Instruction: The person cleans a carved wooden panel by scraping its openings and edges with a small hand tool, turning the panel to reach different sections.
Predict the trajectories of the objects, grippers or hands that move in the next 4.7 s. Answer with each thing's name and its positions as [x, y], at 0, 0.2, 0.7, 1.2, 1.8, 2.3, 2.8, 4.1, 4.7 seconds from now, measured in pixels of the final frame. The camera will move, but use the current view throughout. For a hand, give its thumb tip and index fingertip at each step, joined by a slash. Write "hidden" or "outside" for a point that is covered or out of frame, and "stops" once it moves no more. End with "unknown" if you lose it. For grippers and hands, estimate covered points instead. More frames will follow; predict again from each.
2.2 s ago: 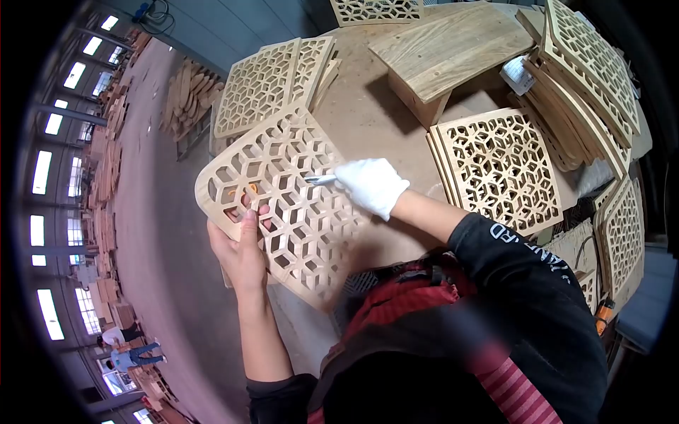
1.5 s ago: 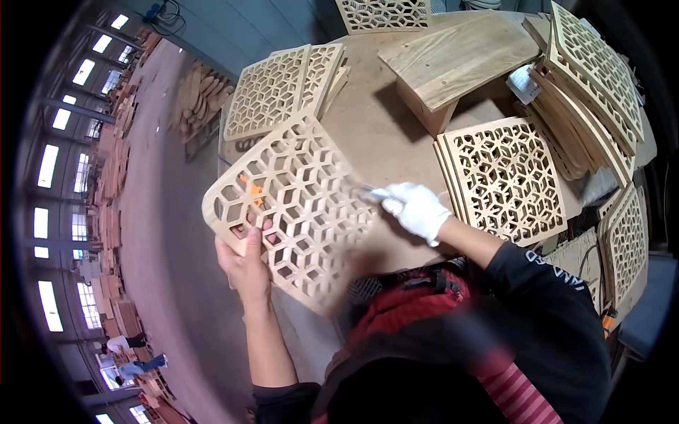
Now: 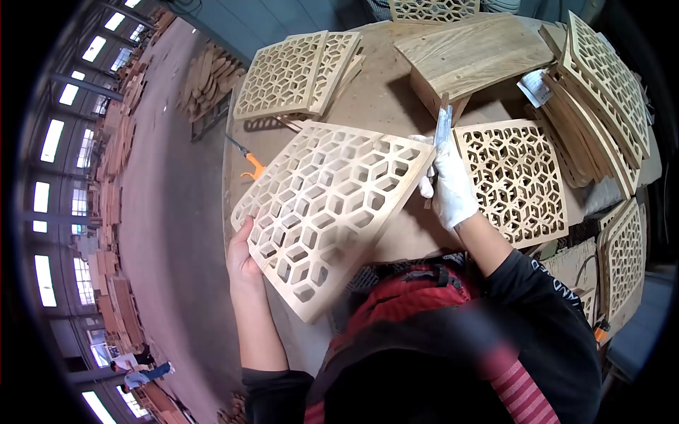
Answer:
carved wooden lattice panel: [324, 207] [325, 209] [328, 206] [318, 180] [315, 167] [313, 163] [309, 162] [308, 166] [317, 160]
wooden stick wrapped in pale blue sandpaper: [439, 146] [441, 143] [407, 108] [367, 76] [363, 76] [320, 202] [316, 200] [406, 238] [365, 201]
left hand: [249, 216]/[263, 205] [257, 217]/[275, 208] [302, 234]/[317, 229] [256, 227]/[274, 226] [270, 170]/[273, 182] [255, 162]/[262, 178] [260, 167]/[265, 173] [270, 152]/[271, 162] [295, 176]/[294, 153]
right hand: [440, 137]/[416, 142] [445, 131]/[426, 139] [407, 99]/[390, 114] [364, 70]/[356, 82] [360, 72]/[351, 80] [311, 205]/[307, 205] [307, 201]/[315, 216] [393, 225]/[388, 231] [363, 209]/[338, 181]

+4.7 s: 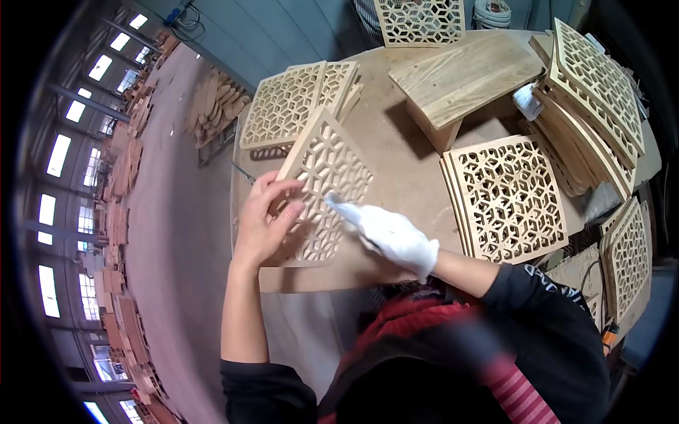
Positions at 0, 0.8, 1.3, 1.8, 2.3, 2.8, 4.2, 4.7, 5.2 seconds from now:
carved wooden lattice panel: [318, 191] [306, 189] [304, 188] [298, 187] [293, 184] [290, 192] [300, 183] [304, 182] [313, 180]
wooden stick wrapped in pale blue sandpaper: [363, 227] [319, 223] [314, 216] [313, 224] [304, 209] [317, 221] [320, 230] [314, 231] [311, 233]
left hand: [299, 206]/[297, 185] [284, 212]/[282, 204] [284, 212]/[281, 203] [279, 218]/[276, 212] [275, 208]/[274, 200] [283, 220]/[281, 212] [294, 228]/[289, 214] [301, 238]/[290, 223] [295, 238]/[288, 230]
right hand: [361, 234]/[338, 210] [311, 220]/[309, 221] [308, 210]/[309, 215] [308, 213]/[313, 232] [304, 211]/[314, 210] [312, 217]/[317, 226] [323, 226]/[323, 237] [312, 230]/[315, 235] [308, 242]/[311, 234]

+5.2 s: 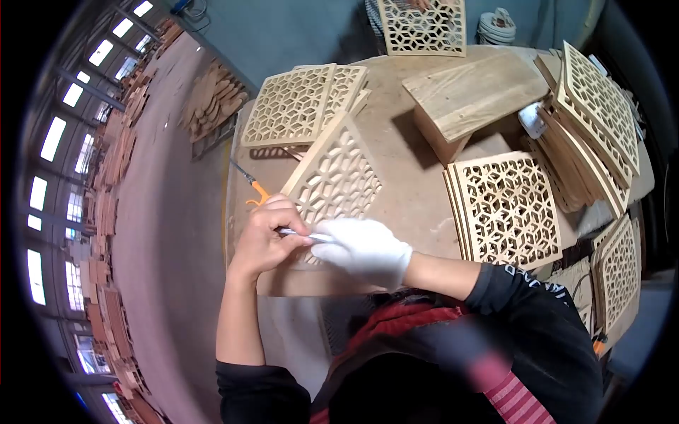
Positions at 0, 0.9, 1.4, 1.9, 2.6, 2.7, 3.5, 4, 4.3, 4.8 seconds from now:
carved wooden lattice panel: [331, 185] [348, 199] [339, 201] [342, 197] [332, 196] [333, 201] [345, 232] [346, 227] [342, 213] [353, 238]
wooden stick wrapped in pale blue sandpaper: [327, 240] [387, 165] [378, 160] [361, 149] [456, 216] [460, 211] [454, 215] [452, 215] [448, 210] [450, 205]
left hand: [310, 244]/[303, 235] [345, 181]/[326, 147] [345, 169]/[326, 163] [345, 166]/[327, 160] [286, 152]/[282, 158] [271, 154]/[273, 165] [259, 208]/[281, 210] [261, 207]/[280, 206] [252, 199]/[267, 198] [281, 228]/[298, 224]
right hand: [323, 248]/[326, 240] [380, 157]/[385, 166] [363, 155]/[384, 168] [365, 160]/[368, 160] [455, 210]/[448, 224] [460, 203]/[448, 209] [446, 201]/[441, 213] [444, 202]/[439, 212] [444, 193]/[438, 209] [450, 195]/[442, 210]

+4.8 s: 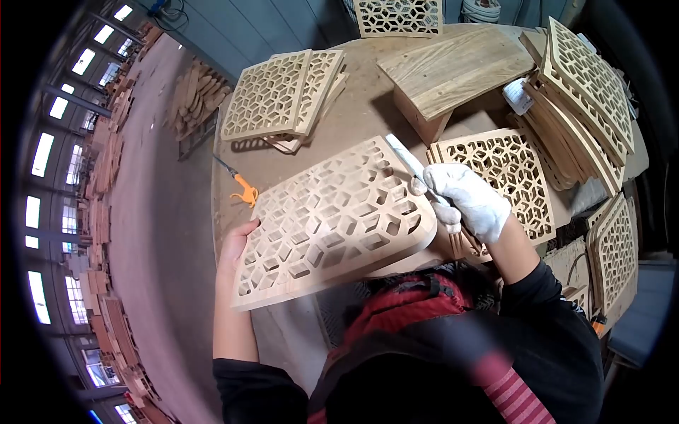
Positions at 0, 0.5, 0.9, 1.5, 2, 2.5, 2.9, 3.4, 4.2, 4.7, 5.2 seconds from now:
carved wooden lattice panel: [329, 226] [349, 201] [343, 196] [322, 204] [295, 199] [305, 191] [301, 190] [300, 199] [306, 209] [299, 209] [289, 209]
wooden stick wrapped in pale blue sandpaper: [426, 185] [431, 172] [396, 174] [349, 164] [398, 177] [401, 189] [400, 186] [402, 187] [408, 206] [404, 197] [411, 206]
left hand: [259, 221]/[276, 215] [288, 223]/[284, 200] [329, 222]/[337, 209] [291, 233]/[286, 199] [246, 229]/[244, 217] [225, 235]/[226, 217] [217, 226]/[225, 213] [229, 233]/[229, 220] [248, 262]/[236, 241] [230, 256]/[231, 240] [209, 247]/[221, 234]
right hand: [426, 176]/[418, 191] [431, 172]/[419, 181] [399, 171]/[376, 184] [345, 141]/[328, 160] [394, 154]/[381, 163] [397, 161]/[385, 173] [398, 160]/[388, 171] [399, 161]/[389, 174] [402, 186]/[394, 195] [397, 177]/[391, 191] [402, 184]/[395, 199]

